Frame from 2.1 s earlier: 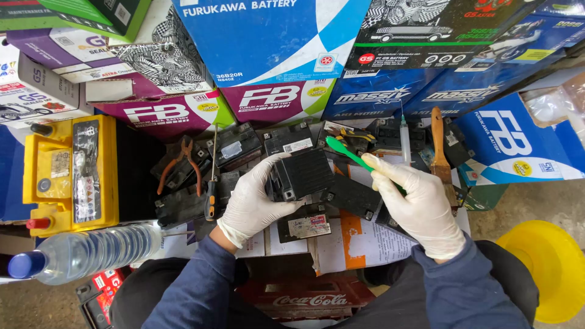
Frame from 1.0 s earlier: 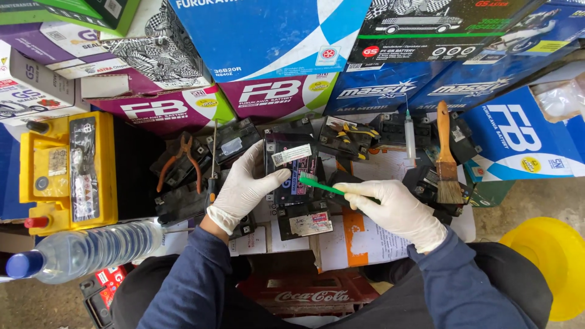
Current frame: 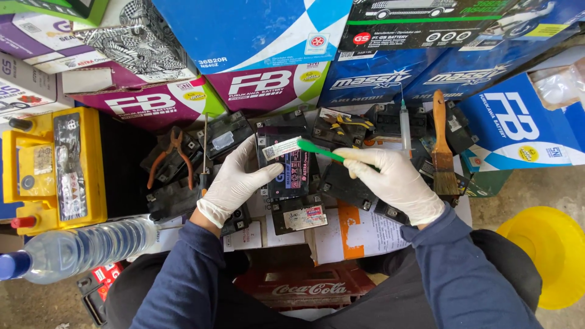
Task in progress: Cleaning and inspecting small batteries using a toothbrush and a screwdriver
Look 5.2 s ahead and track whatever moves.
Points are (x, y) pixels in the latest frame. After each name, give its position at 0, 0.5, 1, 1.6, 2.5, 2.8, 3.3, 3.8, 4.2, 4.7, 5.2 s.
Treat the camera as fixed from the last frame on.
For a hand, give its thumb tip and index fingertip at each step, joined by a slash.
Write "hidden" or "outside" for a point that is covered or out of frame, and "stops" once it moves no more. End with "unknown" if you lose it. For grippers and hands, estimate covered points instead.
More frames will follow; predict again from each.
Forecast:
green toothbrush: (335, 157) (330, 170) (328, 197) (317, 192) (332, 182) (335, 173) (327, 177) (333, 149) (335, 145) (310, 175) (315, 184)
left hand: (290, 166)/(277, 129) (286, 163)/(274, 127) (288, 165)/(275, 127) (287, 162)/(276, 127) (286, 160)/(275, 127) (286, 159)/(275, 127) (287, 160)/(275, 127) (289, 160)/(274, 129) (290, 162)/(273, 130) (292, 176)/(269, 123) (291, 197)/(270, 120)
right hand: (349, 163)/(337, 150) (345, 176)/(329, 165) (345, 195)/(329, 187) (333, 195)/(318, 187) (350, 184)/(334, 176) (353, 177)/(339, 169) (342, 183)/(330, 173) (345, 158)/(338, 146) (351, 157)/(344, 146) (328, 183)/(321, 175) (328, 195)/(322, 184)

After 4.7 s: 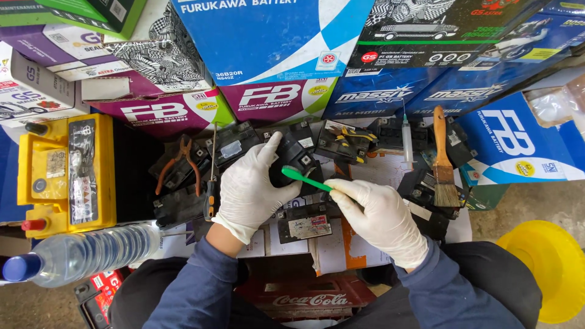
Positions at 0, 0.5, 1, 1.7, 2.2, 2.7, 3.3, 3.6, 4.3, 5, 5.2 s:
green toothbrush: (318, 185) (322, 193) (313, 201) (317, 198) (315, 207) (305, 217) (310, 209) (310, 211) (313, 212) (310, 185) (295, 189)
left hand: (299, 185)/(278, 133) (297, 206)/(280, 131) (284, 204)/(267, 147) (283, 205)/(281, 150) (283, 205)/(278, 150) (283, 204)/(277, 151) (282, 209)/(280, 149) (284, 210)/(281, 148) (290, 205)/(260, 141) (293, 206)/(265, 145) (296, 206)/(263, 144)
right hand: (336, 193)/(328, 185) (335, 205)/(329, 193) (324, 217)/(323, 205) (326, 216)/(318, 212) (324, 220)/(324, 210) (312, 230)/(312, 218) (318, 223)/(309, 221) (317, 226)/(307, 224) (327, 230)/(318, 225) (325, 199)/(319, 179) (315, 204)/(293, 179)

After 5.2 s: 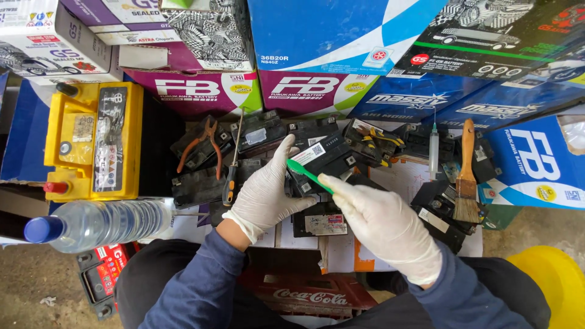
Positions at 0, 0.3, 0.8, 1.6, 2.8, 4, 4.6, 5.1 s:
green toothbrush: (322, 185) (319, 191) (333, 179) (330, 176) (348, 165) (334, 200) (314, 213) (316, 209)
left hand: (316, 202)/(292, 136) (318, 203)/(294, 139) (319, 199)/(302, 151) (318, 198)/(303, 152) (321, 201)/(301, 146) (318, 201)/(302, 153) stops
right hand: (340, 202)/(321, 174) (340, 212)/(323, 183) (347, 199)/(337, 172) (343, 196)/(335, 168) (363, 186)/(353, 164) (350, 227)/(342, 198) (336, 230)/(322, 212) (338, 223)/(323, 207)

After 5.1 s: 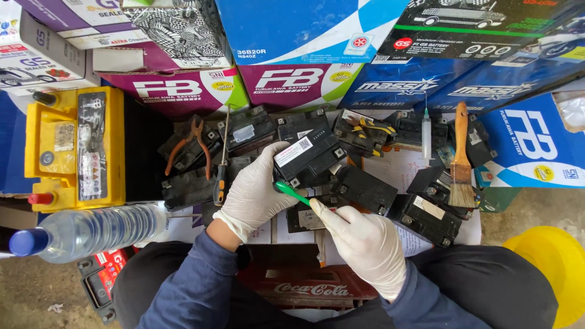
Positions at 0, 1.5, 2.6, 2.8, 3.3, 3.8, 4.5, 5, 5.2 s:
green toothbrush: (308, 203) (335, 200) (333, 194) (317, 201) (311, 205) (345, 192) (346, 182) (362, 167) (347, 177)
right hand: (332, 216)/(315, 200) (352, 221)/(343, 195) (346, 217)/(343, 195) (338, 218)/(324, 200) (334, 222)/(319, 203) (367, 212)/(355, 190) (363, 198)/(354, 177) (378, 187)/(370, 166) (366, 198)/(357, 178)

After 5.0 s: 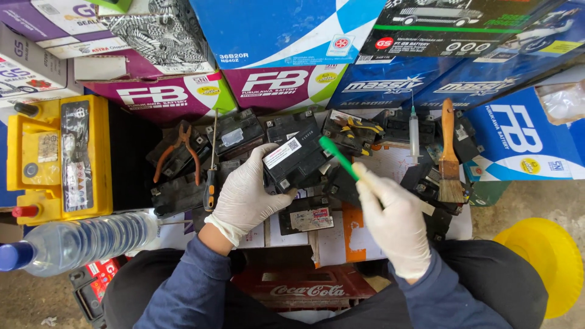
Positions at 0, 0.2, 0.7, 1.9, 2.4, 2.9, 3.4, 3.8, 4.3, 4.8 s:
green toothbrush: (349, 168) (335, 179) (347, 174) (315, 174) (345, 156) (312, 178) (333, 165) (344, 165) (327, 195) (349, 196)
right hand: (365, 188)/(357, 167) (354, 199)/(345, 179) (359, 190)/(352, 169) (332, 194)/(322, 172) (360, 179)/(352, 157) (327, 199)/(320, 174) (344, 182)/(338, 157) (355, 185)/(349, 160) (336, 216)/(335, 189) (357, 217)/(357, 197)

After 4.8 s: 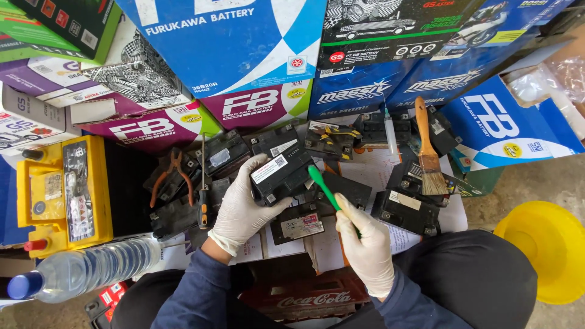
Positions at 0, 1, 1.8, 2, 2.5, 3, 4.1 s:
small black battery with white sticker: (283, 176) (276, 183) (270, 186) (268, 186) (266, 182) stops
green toothbrush: (331, 197) (296, 210) (321, 186) (327, 194) (307, 201) (309, 197) (321, 179)
left hand: (289, 201)/(267, 158) (243, 185)/(273, 181) (233, 188)/(269, 182) (231, 190)/(270, 184) (233, 184)/(274, 179) (232, 184)/(270, 182) (232, 190)/(250, 177)
right hand: (341, 217)/(339, 197) (312, 216)/(306, 203) (333, 199)/(331, 182) (338, 205)/(337, 190) (324, 205)/(319, 193) (323, 205)/(316, 189) (336, 198)/(319, 194)

